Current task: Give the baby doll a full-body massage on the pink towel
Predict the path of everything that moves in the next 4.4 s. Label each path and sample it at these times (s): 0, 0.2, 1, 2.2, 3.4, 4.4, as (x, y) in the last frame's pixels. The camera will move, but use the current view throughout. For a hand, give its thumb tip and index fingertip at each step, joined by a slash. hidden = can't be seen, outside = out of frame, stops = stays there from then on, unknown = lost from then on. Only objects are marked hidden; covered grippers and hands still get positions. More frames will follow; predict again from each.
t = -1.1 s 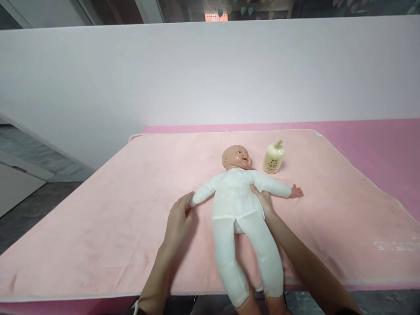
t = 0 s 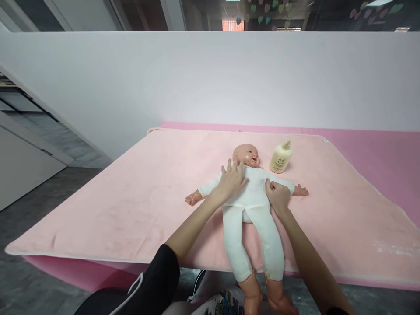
left hand: (248, 179)/(244, 162) (249, 173)/(240, 156) (246, 174)/(231, 158) (264, 144)/(282, 145) (261, 145)/(278, 144) (262, 156)/(272, 166)
right hand: (268, 181)/(270, 193) (267, 181)/(268, 192) (254, 158)/(252, 158) (288, 152)/(291, 136) (286, 154)/(289, 138) (303, 153)/(314, 130)

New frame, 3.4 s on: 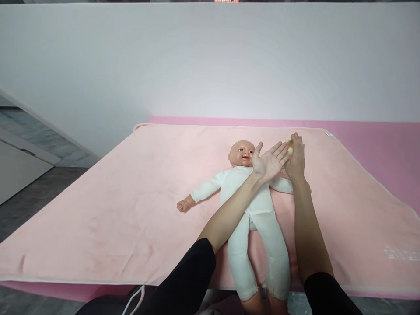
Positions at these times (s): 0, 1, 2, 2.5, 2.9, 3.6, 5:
left hand: (262, 143)/(282, 142) (264, 157)/(276, 168) (230, 183)/(238, 175) (233, 183)/(237, 175) (255, 210)/(260, 198) (223, 187)/(231, 180) (230, 185)/(232, 179)
right hand: (290, 152)/(293, 134) (311, 151)/(324, 125) (241, 219)/(228, 221) (236, 199)/(234, 183) (255, 182)/(253, 171) (237, 207)/(227, 206) (239, 196)/(233, 184)

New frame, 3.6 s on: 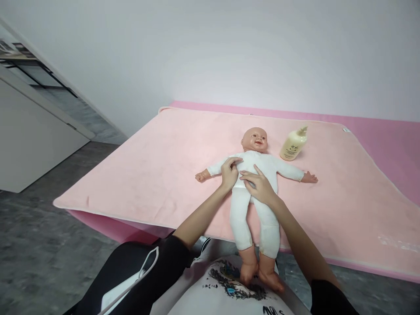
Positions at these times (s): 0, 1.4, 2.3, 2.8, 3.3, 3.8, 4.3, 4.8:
left hand: (234, 166)/(241, 161) (240, 165)/(243, 160) (254, 171)/(254, 158) (249, 167)/(249, 156) unknown
right hand: (244, 182)/(236, 181) (247, 175)/(243, 165) (265, 170)/(260, 163) (257, 176)/(251, 173) (257, 175)/(251, 173) (259, 170)/(253, 169) stops

